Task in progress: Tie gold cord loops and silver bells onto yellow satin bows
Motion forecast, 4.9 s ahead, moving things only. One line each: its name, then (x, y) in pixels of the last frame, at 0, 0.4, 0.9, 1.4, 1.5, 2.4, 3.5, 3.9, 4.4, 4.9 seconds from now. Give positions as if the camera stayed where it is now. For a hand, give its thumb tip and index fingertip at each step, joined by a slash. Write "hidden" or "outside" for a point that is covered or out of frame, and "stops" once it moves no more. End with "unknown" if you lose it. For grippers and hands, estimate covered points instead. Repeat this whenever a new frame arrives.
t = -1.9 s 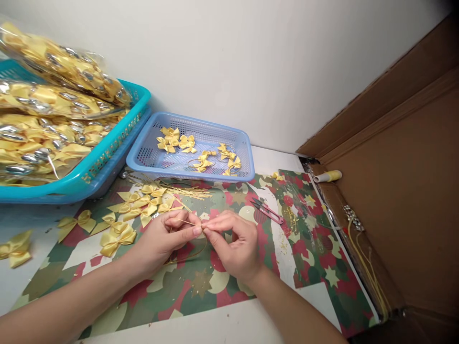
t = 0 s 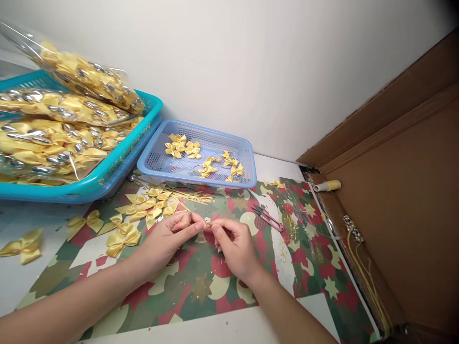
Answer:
long gold cord: (204, 225) (204, 224) (203, 227) (212, 229) (211, 229) (212, 233) stops
short curved gold cord: (210, 226) (209, 224) (214, 226) (219, 229) (220, 230) (229, 235) hidden hidden (234, 261) (235, 254)
left hand: (204, 221)/(176, 236) (210, 224)/(202, 229) (202, 232)/(203, 209) (213, 231)/(213, 239) (212, 229)/(210, 238) (212, 231)/(205, 245) (213, 233)/(201, 247) (213, 230)/(202, 245) (212, 230)/(203, 245) (213, 232)/(200, 248)
right hand: (210, 226)/(204, 236) (211, 222)/(207, 228) (219, 224)/(213, 230) (220, 228)/(209, 234) (219, 228)/(209, 234) (217, 233)/(206, 234) (214, 232)/(212, 238) (212, 232)/(211, 238) (219, 225)/(219, 237) (225, 222)/(225, 237)

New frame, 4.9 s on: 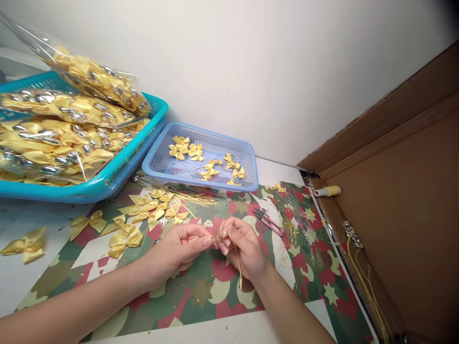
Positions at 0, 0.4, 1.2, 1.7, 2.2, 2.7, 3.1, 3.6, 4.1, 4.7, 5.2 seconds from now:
long gold cord: (214, 238) (212, 235) (214, 231) (216, 232) (210, 237) (214, 235) (210, 231) (211, 231) (212, 233) (212, 231) (195, 225)
short curved gold cord: (237, 258) (219, 233) (221, 225) (226, 228) (231, 230) hidden hidden hidden hidden hidden (243, 259)
left hand: (215, 235)/(201, 251) (213, 234)/(200, 248) (215, 231)/(207, 244) (218, 231)/(211, 246) (221, 239)/(216, 237) (223, 239)/(208, 251) (214, 227)/(205, 235) (216, 231)/(207, 240) (217, 234)/(208, 241) (217, 230)/(207, 241) (197, 207)/(180, 221)
right hand: (228, 225)/(227, 240) (219, 227)/(216, 231) (223, 223)/(221, 227) (226, 220)/(223, 223) (223, 227)/(218, 233) (226, 223)/(222, 228) (228, 219)/(225, 225) (226, 220)/(223, 224) (223, 223)/(219, 228) (218, 227)/(216, 230) (214, 262)/(203, 250)

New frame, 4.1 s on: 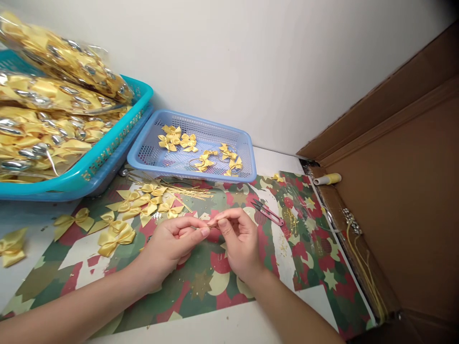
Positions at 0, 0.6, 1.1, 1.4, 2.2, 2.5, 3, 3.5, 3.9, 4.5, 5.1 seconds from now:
yellow satin bow with silver bell: hidden hidden hidden (217, 282) (180, 262) (178, 261) (219, 290) (221, 264) (217, 263) (211, 236) (191, 253)
long gold cord: (208, 226) (208, 225) (185, 220) (185, 214) (190, 245) (195, 251) (215, 316) (222, 295) (210, 276) (209, 247) (231, 255)
left hand: (213, 227)/(204, 235) (212, 224)/(204, 235) (185, 201)/(169, 217) unknown
right hand: (219, 216)/(215, 222) (214, 221)/(212, 224) (211, 256)/(199, 244) (201, 257)/(189, 224) (179, 272)/(164, 237) (186, 282)/(182, 257) (217, 290)/(202, 260) (222, 284)/(221, 302) (213, 241)/(231, 256) (210, 242)/(218, 247) (267, 221)/(266, 221)

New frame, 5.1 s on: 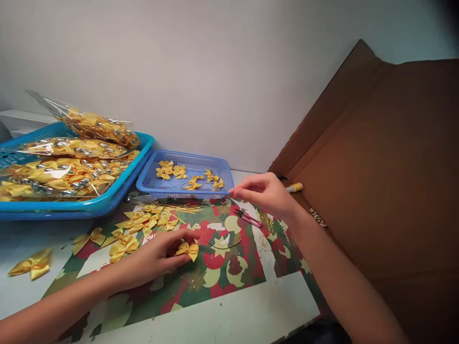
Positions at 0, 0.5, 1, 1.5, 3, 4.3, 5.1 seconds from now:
yellow satin bow with silver bell: (188, 250) (185, 238) (188, 240) (190, 242) (190, 243) (183, 236) (185, 237)
long gold cord: (214, 220) (208, 267) (205, 288) (205, 286) (190, 258) (196, 262) (204, 256)
left hand: (192, 256)/(199, 246) (183, 233)/(189, 236) (189, 236)/(188, 232) (191, 241)/(186, 238) (194, 241)/(186, 243) (183, 235)/(173, 238) (183, 235)/(173, 240)
right hand: (230, 197)/(232, 201) (234, 301)/(229, 297) (197, 246)/(192, 248) (203, 246)/(197, 250) (193, 249)/(193, 251) (215, 282)/(220, 283) (222, 259)/(237, 259)

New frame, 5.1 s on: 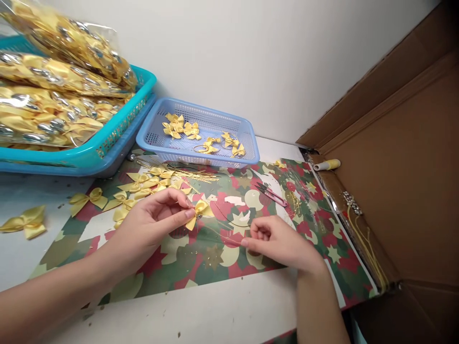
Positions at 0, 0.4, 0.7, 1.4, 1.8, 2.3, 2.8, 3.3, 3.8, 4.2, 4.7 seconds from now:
yellow satin bow with silver bell: (199, 212) (203, 218) (205, 227) (204, 229) (204, 230) (205, 231) (202, 238) (207, 240) (203, 237) (199, 237) (197, 238)
long gold cord: (221, 234) (222, 230) (213, 235) (210, 238) (207, 244) (204, 244) (205, 248) (211, 248) (210, 247) (206, 231) (205, 230)
left hand: (196, 209)/(184, 212) (201, 213)/(192, 217) (209, 223)/(200, 224) (208, 224)/(200, 223) (206, 223)/(199, 223) (206, 224)/(203, 227) (206, 235)/(215, 239) (210, 236)/(214, 238) (207, 228)/(204, 241) (204, 223)/(201, 234) (207, 223)/(202, 236)
right hand: (241, 239)/(260, 242) (235, 220)/(243, 229) (212, 233)/(211, 235) (213, 233)/(216, 241) (211, 236)/(216, 240) (217, 234)/(216, 245) (218, 235)/(217, 246) (217, 236)/(216, 246) (214, 236)/(217, 250) (209, 236)/(208, 242) (205, 234)/(205, 241)

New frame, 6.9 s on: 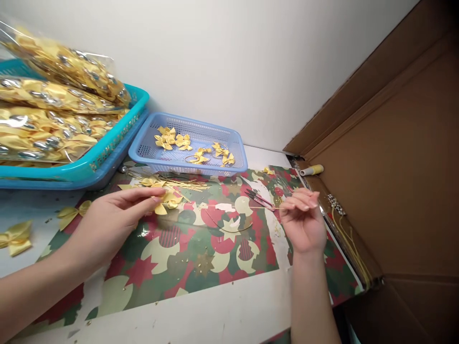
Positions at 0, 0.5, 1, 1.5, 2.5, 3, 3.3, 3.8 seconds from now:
yellow satin bow with silver bell: (177, 224) (184, 242) (194, 268) (191, 272) (201, 268) (195, 264) stops
long gold cord: (233, 207) (295, 240) (222, 174) (217, 192) (213, 202) (203, 205) (203, 205) (203, 210)
short curved gold cord: (231, 231) (231, 231) (231, 231) (231, 231) (231, 231) (228, 230) (225, 231) (201, 225)
right hand: (317, 192)/(312, 199) (455, 222)/(448, 176) (238, 97)/(236, 99) (234, 108)/(233, 111) (208, 125)/(208, 128) (220, 215)/(229, 212) (234, 234)/(240, 245) (202, 232)/(207, 232)

